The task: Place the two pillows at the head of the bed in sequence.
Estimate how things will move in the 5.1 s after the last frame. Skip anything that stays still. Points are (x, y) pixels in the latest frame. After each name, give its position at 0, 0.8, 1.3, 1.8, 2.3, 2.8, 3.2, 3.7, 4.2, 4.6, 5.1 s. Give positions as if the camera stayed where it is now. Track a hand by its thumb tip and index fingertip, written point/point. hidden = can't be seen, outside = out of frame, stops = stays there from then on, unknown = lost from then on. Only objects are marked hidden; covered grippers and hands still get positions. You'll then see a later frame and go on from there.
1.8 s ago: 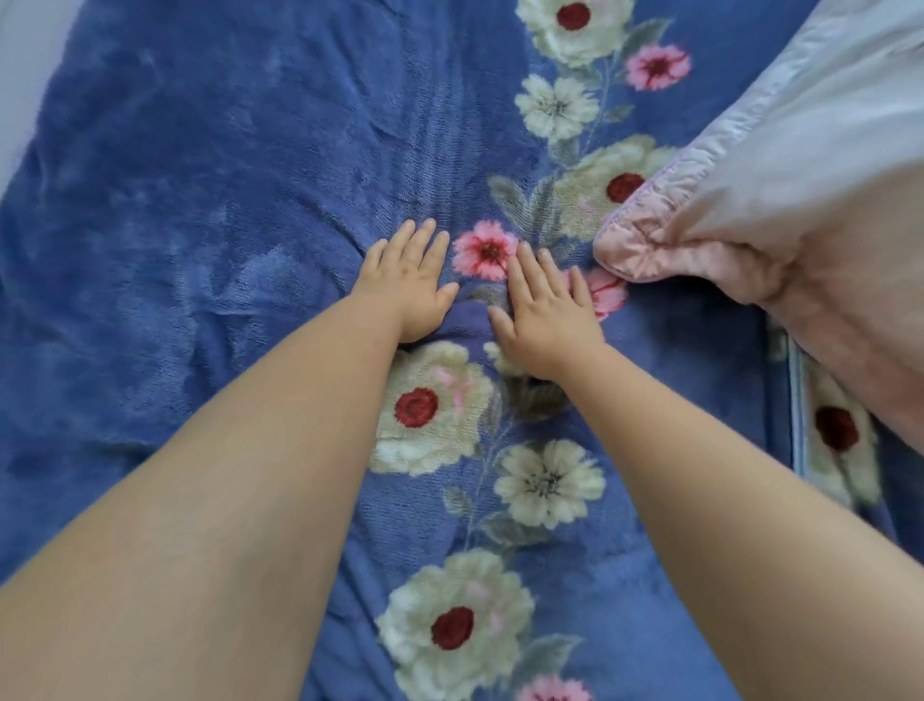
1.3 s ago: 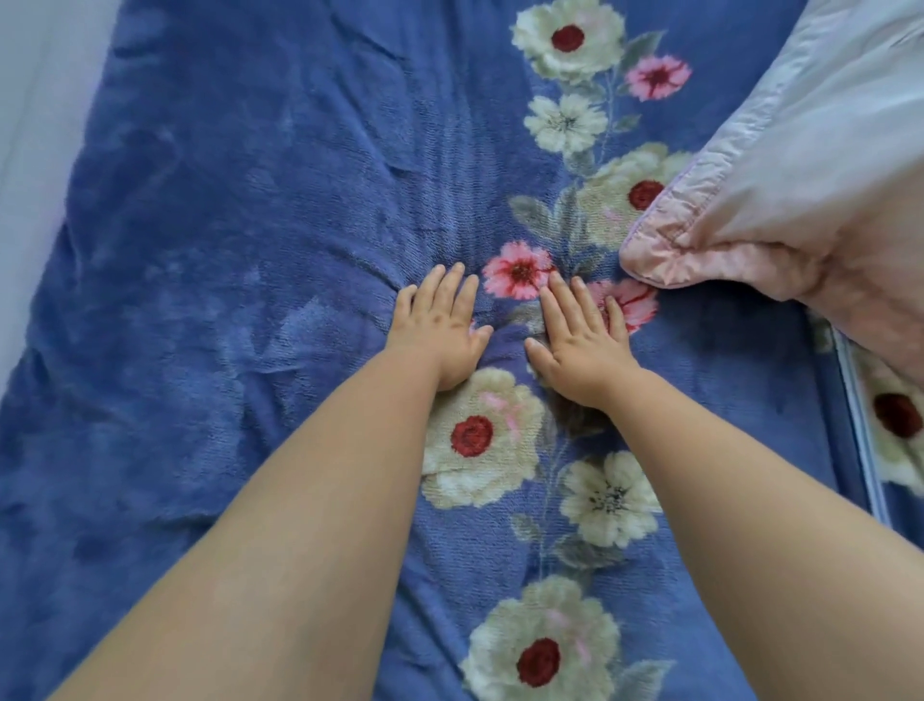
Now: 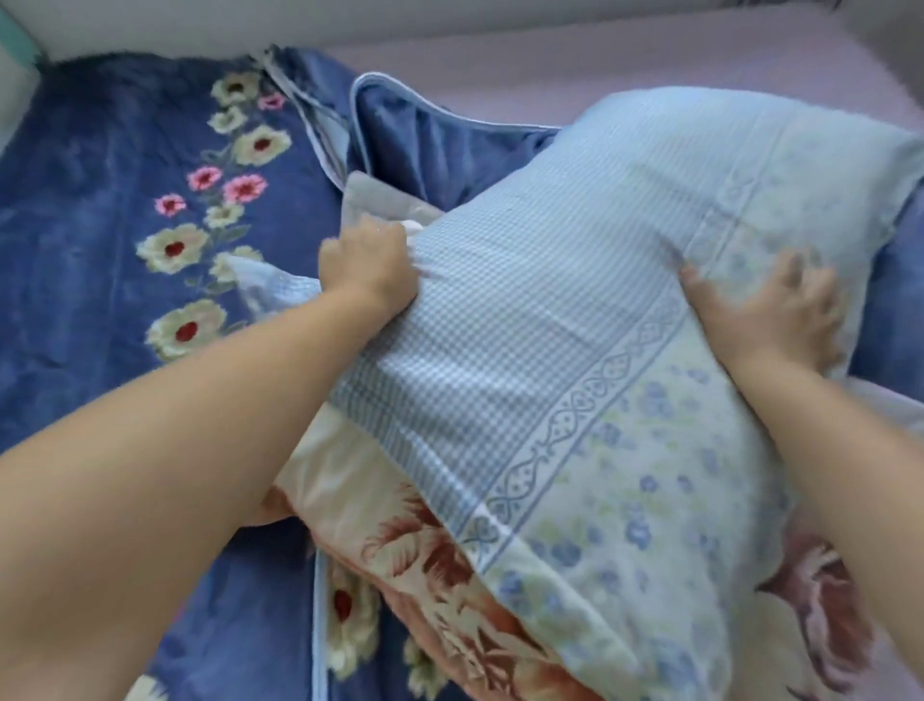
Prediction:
light blue checked pillow: (592, 347) (401, 369) (98, 464) (112, 513) (33, 463) outside (8, 158) stops
white and pink rose-print pillow: (476, 622) (476, 622) (476, 622) (476, 622) (476, 622) (476, 622) (476, 622) (476, 622) (476, 622) (476, 622) (592, 577)
left hand: (398, 249)/(388, 226) outside outside outside outside outside outside outside (95, 450)/(116, 443) (271, 525)/(290, 476) (436, 571)/(385, 579)
right hand: (683, 269)/(785, 256) (426, 202)/(498, 216) outside outside/(18, 637) outside outside outside outside (305, 420)/(341, 343) (614, 562)/(634, 494) (673, 458)/(701, 399)

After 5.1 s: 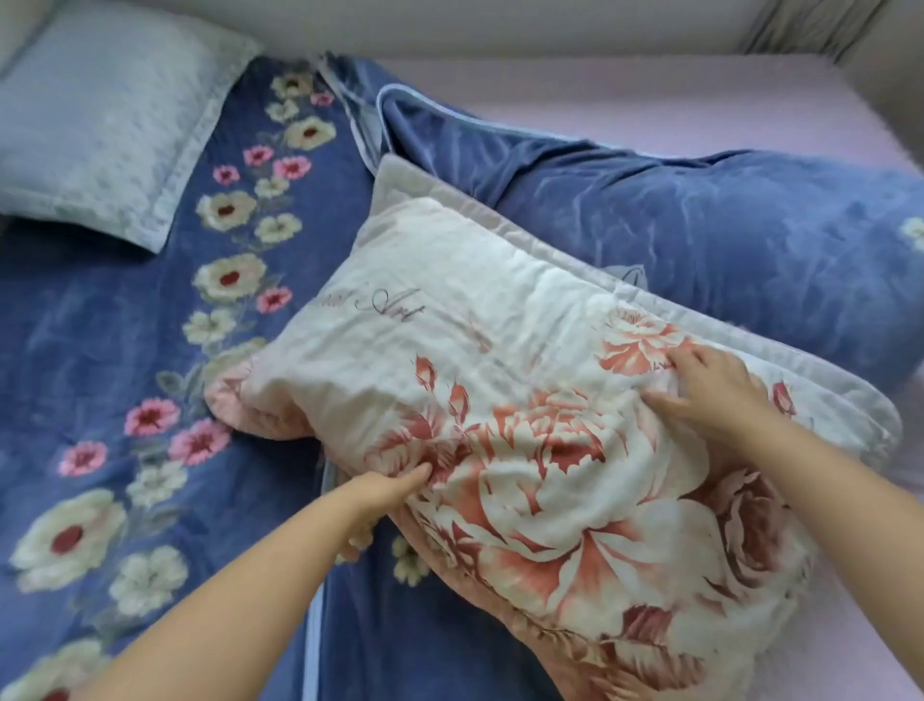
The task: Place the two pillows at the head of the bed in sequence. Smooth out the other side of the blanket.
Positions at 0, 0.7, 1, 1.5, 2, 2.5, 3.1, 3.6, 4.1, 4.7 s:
white and pink rose-print pillow: (556, 441) (525, 453) (430, 457) (72, 529) outside outside outside outside outside (130, 312)
left hand: (433, 465)/(388, 483) (365, 433)/(386, 448) (152, 402)/(191, 419) outside outside outside outside outside outside (95, 503)/(99, 486)
right hand: (636, 388)/(666, 349) (607, 326)/(632, 361) (512, 321)/(523, 370) (28, 434)/(36, 490) outside outside outside outside outside (274, 487)/(287, 457)

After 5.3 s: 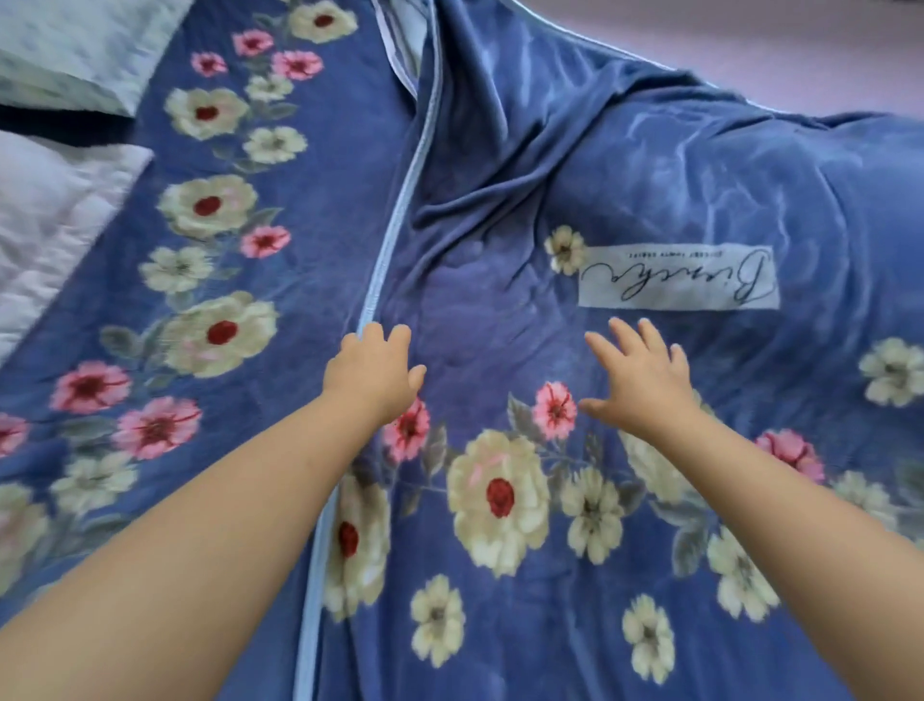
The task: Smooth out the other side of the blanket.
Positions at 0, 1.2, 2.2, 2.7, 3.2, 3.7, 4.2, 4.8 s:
blue floral blanket: (476, 347) (503, 299) (657, 387) (861, 603) (917, 484) outside outside (911, 502)
left hand: (418, 361)/(393, 338) (516, 224)/(474, 226) outside outside outside outside outside outside
right hand: (575, 396)/(586, 323) (564, 278)/(583, 238) outside outside outside outside outside outside

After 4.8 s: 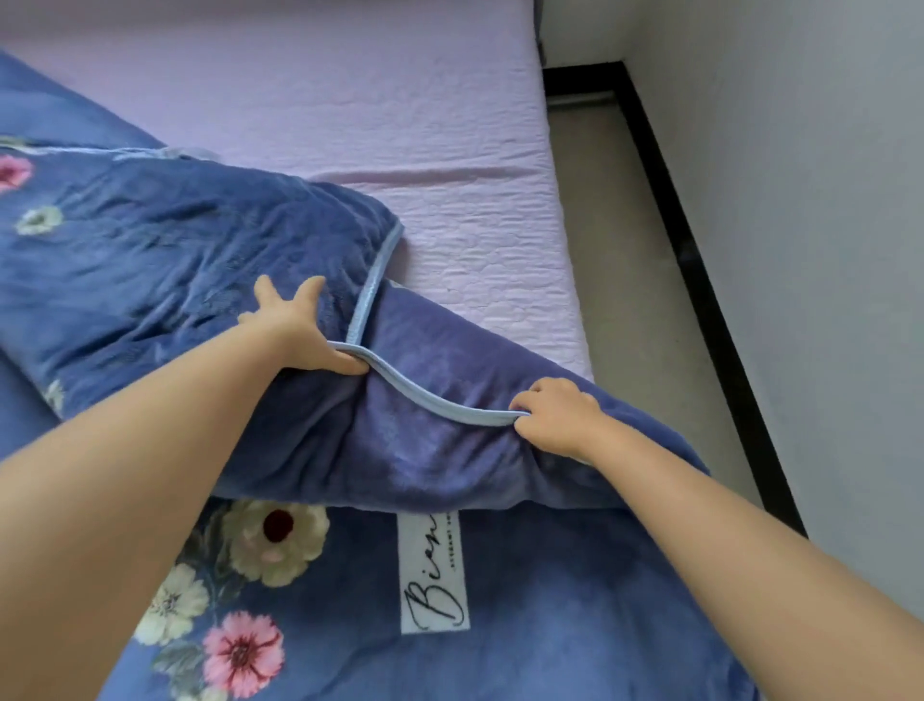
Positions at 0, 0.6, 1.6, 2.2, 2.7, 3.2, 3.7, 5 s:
blue floral blanket: (303, 434) (249, 295) (242, 304) (262, 331) (265, 332) (262, 317) (246, 268) outside
left hand: (368, 368)/(318, 280) (377, 278)/(337, 283) (353, 237)/(339, 268) (350, 244)/(333, 272) (345, 251)/(328, 277) (329, 225)/(320, 265) (325, 197)/(308, 218) (405, 13)/(384, 26)
right hand: (520, 415)/(503, 416) (424, 300)/(421, 288) (435, 301)/(427, 275) (432, 302)/(425, 276) (432, 308)/(428, 285) (341, 198)/(354, 223) (366, 180)/(365, 159) outside

